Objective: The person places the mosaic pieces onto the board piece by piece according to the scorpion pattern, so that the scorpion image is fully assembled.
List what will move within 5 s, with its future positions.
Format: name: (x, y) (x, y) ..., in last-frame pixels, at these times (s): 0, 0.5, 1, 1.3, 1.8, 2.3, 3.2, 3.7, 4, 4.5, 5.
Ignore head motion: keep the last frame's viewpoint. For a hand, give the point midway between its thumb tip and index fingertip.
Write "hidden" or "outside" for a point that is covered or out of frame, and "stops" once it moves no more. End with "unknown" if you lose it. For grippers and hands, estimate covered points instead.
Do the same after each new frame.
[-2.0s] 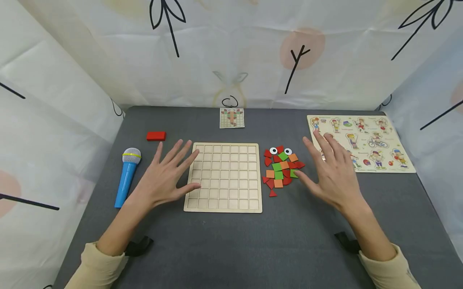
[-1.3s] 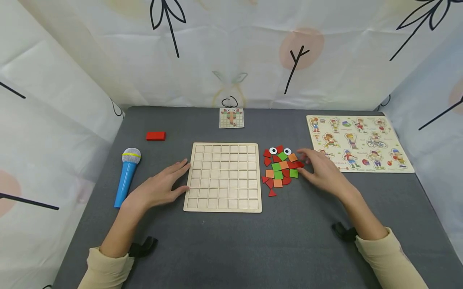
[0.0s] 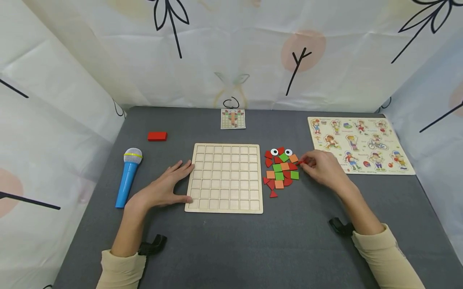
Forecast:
red quarter-circle tile: (299, 163) (282, 158) (258, 160) (252, 158) stops
green square tile: (284, 157) (284, 157) (284, 157) (284, 157) (284, 157) (284, 157) (284, 157) (284, 157) (284, 158) (270, 156) (250, 156)
right hand: (300, 165) (283, 161) (260, 163) (252, 161) (252, 159) (261, 153) (283, 158) (284, 159) (284, 160) (270, 159) (249, 158)

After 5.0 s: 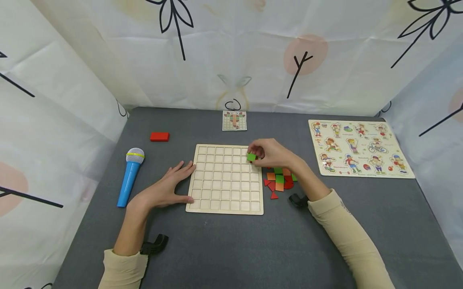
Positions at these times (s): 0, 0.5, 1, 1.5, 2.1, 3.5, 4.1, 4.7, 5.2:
red quarter-circle tile: (269, 156) (269, 156) (269, 156) (269, 156) (269, 156) (255, 149) (246, 152) stops
right hand: (251, 159) (244, 161) (254, 155) (268, 156) (269, 158) (253, 149) (244, 150) (248, 149) (264, 151)

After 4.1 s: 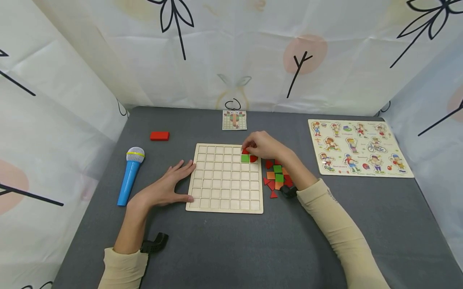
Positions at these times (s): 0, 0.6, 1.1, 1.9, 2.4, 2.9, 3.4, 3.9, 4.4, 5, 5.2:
round white eye tile: hidden hidden hidden (276, 154) (277, 154) (278, 153) (273, 153) (251, 150) (237, 149) stops
right hand: (244, 150) (248, 149) (264, 150) (276, 155) (277, 156) (278, 154) (272, 155) (249, 153) (235, 153) stops

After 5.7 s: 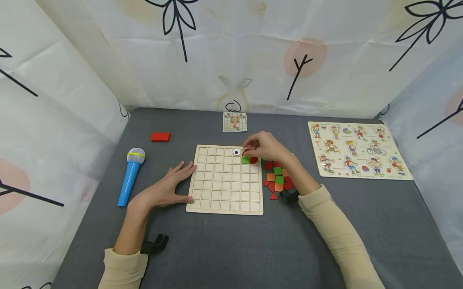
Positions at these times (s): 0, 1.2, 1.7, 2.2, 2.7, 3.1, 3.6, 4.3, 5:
red quarter-circle tile: (285, 153) (285, 153) (284, 152) (280, 153) (268, 158) (259, 158) (250, 153) (239, 155) (236, 159)
right hand: (243, 152) (283, 156) (282, 155) (276, 156) (264, 161) (256, 162) (246, 157) (238, 156) (235, 159)

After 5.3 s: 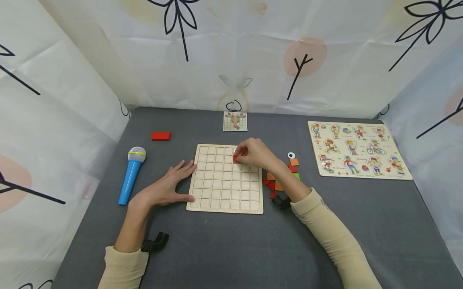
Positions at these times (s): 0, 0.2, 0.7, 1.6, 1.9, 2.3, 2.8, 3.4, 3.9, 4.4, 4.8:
orange square tile: (294, 161) (294, 161) (294, 161) hidden hidden (294, 163) (294, 162) (290, 160) (265, 159) (239, 160) (230, 158)
right hand: (236, 158) (235, 159) (236, 159) (264, 157) (281, 161) (293, 163) (294, 164) (289, 162) (264, 161) (237, 161) (228, 158)

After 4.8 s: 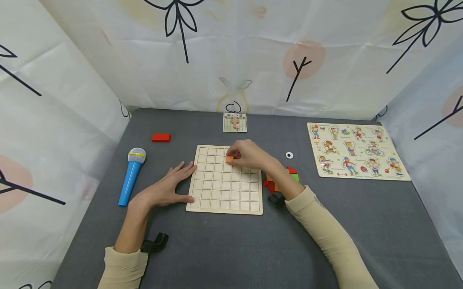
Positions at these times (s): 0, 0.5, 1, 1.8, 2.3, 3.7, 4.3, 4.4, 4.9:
red quarter-circle tile: hidden hidden hidden hidden (269, 165) (247, 161) (221, 158) stops
right hand: (228, 159) (225, 161) (232, 161) (262, 165) (268, 165) (246, 164) (220, 160) (218, 160) (216, 161)

